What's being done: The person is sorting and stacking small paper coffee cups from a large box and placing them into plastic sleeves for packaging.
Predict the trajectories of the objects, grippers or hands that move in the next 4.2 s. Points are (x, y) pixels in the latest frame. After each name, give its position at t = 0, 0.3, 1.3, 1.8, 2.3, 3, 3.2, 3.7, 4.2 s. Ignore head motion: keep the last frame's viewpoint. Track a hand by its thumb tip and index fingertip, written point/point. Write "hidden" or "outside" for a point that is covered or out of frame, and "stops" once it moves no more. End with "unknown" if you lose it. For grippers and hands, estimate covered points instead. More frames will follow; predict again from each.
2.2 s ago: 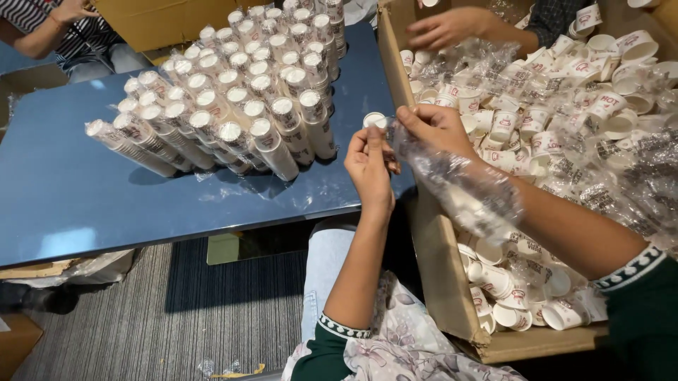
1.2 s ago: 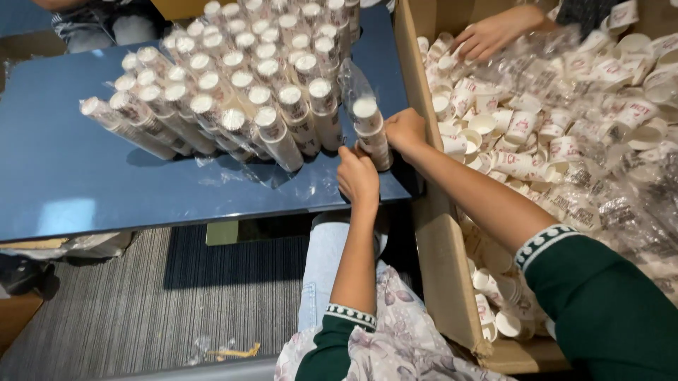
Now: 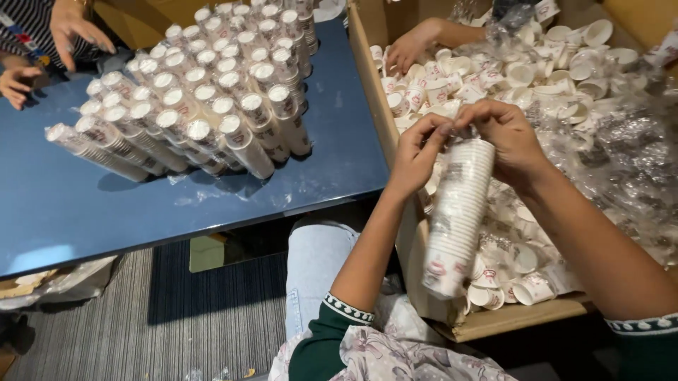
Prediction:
stack of white paper cups: (459, 217) (564, 181) (561, 212) (569, 221) (594, 218) (590, 182) (595, 183) (570, 178) (538, 179)
clear printed plastic sleeve: (460, 210) (566, 176) (562, 206) (570, 217) (593, 213) (592, 179) (596, 180) (571, 176) (539, 176)
left hand: (448, 129)/(453, 131) (557, 82)/(565, 99) (543, 86)/(552, 101) (521, 85)/(539, 105) (509, 84)/(527, 106) (593, 108)/(591, 110) (597, 108)/(595, 108) (566, 103)/(582, 118) (555, 100)/(567, 116)
right hand: (483, 112)/(465, 123) (625, 86)/(605, 95) (585, 102)/(560, 125) (583, 106)/(559, 133) (598, 100)/(574, 122) (652, 83)/(614, 102) (655, 80)/(613, 102) outside/(661, 86) (600, 97)/(582, 131)

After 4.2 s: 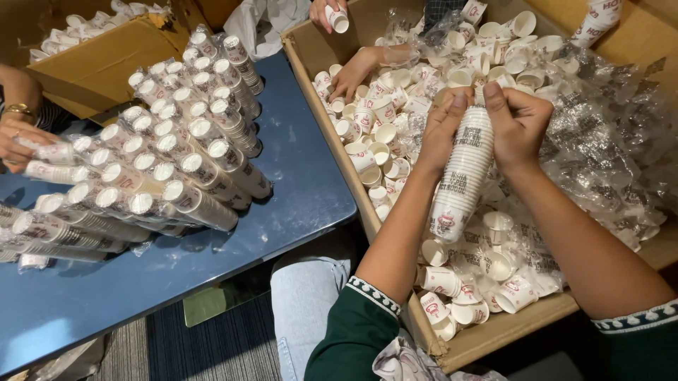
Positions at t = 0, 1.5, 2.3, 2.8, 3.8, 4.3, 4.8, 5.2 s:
stack of white paper cups: (463, 171) (466, 161) (465, 166) (458, 150) (484, 90) (490, 77) (447, 80) (267, 167)
clear printed plastic sleeve: (463, 169) (466, 161) (465, 166) (458, 150) (484, 90) (490, 77) (447, 80) (267, 167)
left hand: (459, 94)/(475, 106) (448, 92)/(474, 91) (455, 94)/(484, 85) (428, 93)/(447, 77) (431, 103)/(450, 101) (425, 99)/(437, 91) (460, 107)/(424, 79) (296, 170)/(254, 170)
right hand: (491, 85)/(488, 118) (493, 83)/(476, 99) (496, 82)/(463, 77) (499, 112)/(482, 75) (455, 127)/(453, 111) (457, 125)/(465, 100) (459, 135)/(453, 110) (444, 137)/(446, 111)

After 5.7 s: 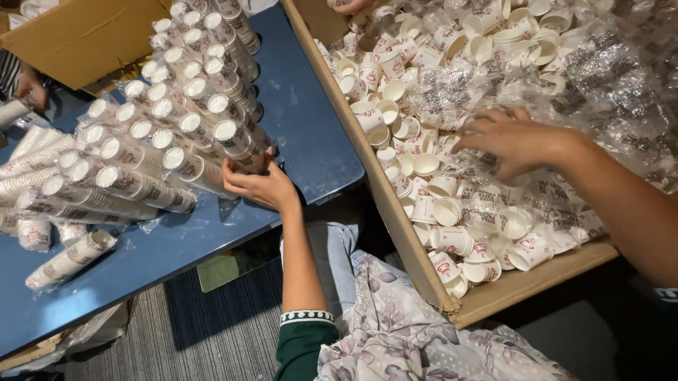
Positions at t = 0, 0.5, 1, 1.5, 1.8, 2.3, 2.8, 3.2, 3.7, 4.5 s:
stack of white paper cups: hidden hidden hidden hidden hidden (491, 115) (466, 134) (453, 133) (434, 136) (460, 155)
bunch of empty plastic sleeves: (519, 180) (586, 137) (642, 116) (639, 91) stops
left hand: (269, 151)/(226, 161) (452, 159)/(430, 137) (478, 198)/(460, 163) (470, 224)/(453, 188) (463, 225)/(450, 202) (457, 184)/(446, 165) (466, 176)/(453, 139) (455, 159)/(435, 130) (439, 150)/(424, 122) (452, 159)/(439, 138)
right hand: (501, 178)/(459, 154) (580, 93)/(563, 72) (600, 111)/(615, 84) (483, 144)/(481, 136) (487, 165)/(482, 143) (497, 116)/(479, 89) (488, 120)/(467, 99) (481, 126)/(455, 110) (471, 173)/(459, 158) (475, 158)/(446, 137)

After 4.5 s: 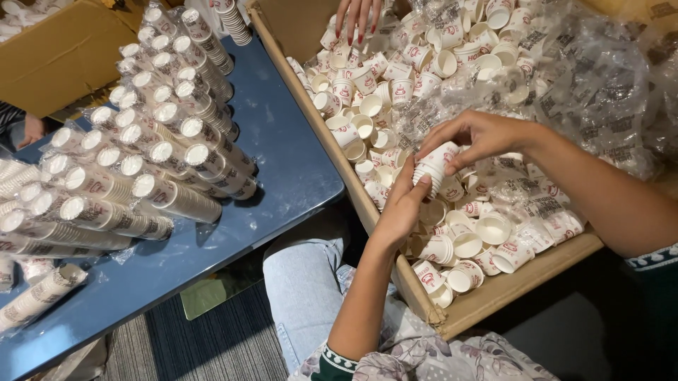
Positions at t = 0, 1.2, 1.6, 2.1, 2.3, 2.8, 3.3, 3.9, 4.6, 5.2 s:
stack of white paper cups: (434, 169) (404, 151) (400, 153) (426, 159) (430, 167) (426, 176) (401, 158) (414, 157) (406, 163) (412, 164)
left hand: (426, 174)/(413, 154) (409, 161)/(397, 143) (402, 161)/(394, 143) (429, 168)/(419, 154) (434, 174)/(426, 163) (440, 190)/(427, 174) (407, 161)/(400, 140) (418, 164)/(410, 151) (401, 154)/(409, 146) (408, 156)/(417, 153)
right hand: (448, 172)/(419, 153) (433, 134)/(428, 117) (429, 177)/(424, 165) (445, 155)/(407, 112) (448, 133)/(399, 119) (427, 192)/(415, 184) (435, 196)/(426, 176) (444, 135)/(438, 123) (416, 203)/(418, 188) (429, 174)/(425, 159)

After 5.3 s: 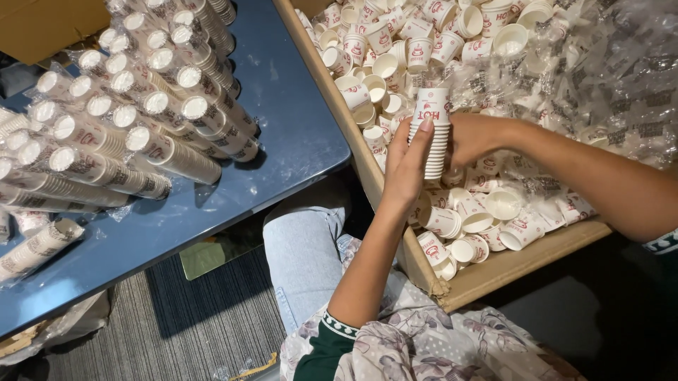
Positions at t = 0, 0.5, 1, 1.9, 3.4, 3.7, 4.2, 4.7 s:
stack of white paper cups: (430, 133) (439, 138) (445, 138) (448, 146) (447, 128) (439, 125) (441, 129) (441, 133)
left hand: (428, 123)/(437, 122) (435, 127)/(444, 121) (439, 131)/(439, 121) (452, 135)/(453, 127) (454, 141)/(439, 108) (444, 135)/(424, 98) stops
right hand: (449, 167)/(441, 154) (436, 98)/(433, 63) (462, 76)/(451, 68) (460, 96)/(470, 90) (478, 62)/(455, 74) (455, 77)/(437, 83) (433, 152)/(431, 142) (498, 75)/(489, 65)

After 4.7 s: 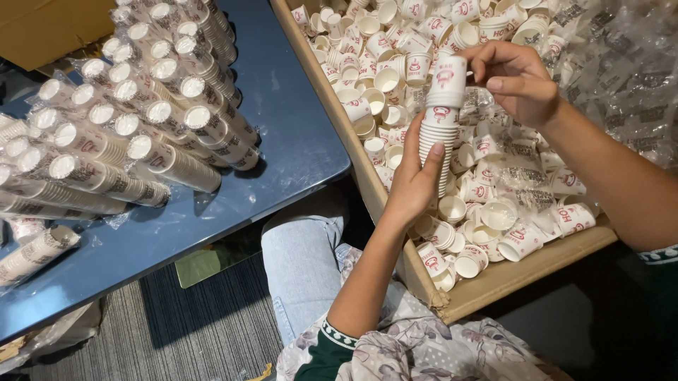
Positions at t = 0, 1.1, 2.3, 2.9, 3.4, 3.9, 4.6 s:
stack of white paper cups: (440, 138) (457, 124) (281, 128) (242, 139) stops
clear printed plastic sleeve: hidden hidden (442, 93) (395, 112) (381, 161) (370, 132) (291, 60)
left hand: (442, 143)/(423, 111) (453, 155)/(435, 110) (302, 143)/(265, 135) (367, 151)/(323, 135) (360, 145)/(359, 134) (286, 133)/(294, 129) (226, 114)/(245, 119)
right hand: (493, 85)/(484, 75) (510, 44)/(484, 53) (494, 58)/(492, 58) (449, 98)/(450, 89) (398, 91)/(369, 113) (316, 100)/(318, 108) (277, 97)/(283, 96)

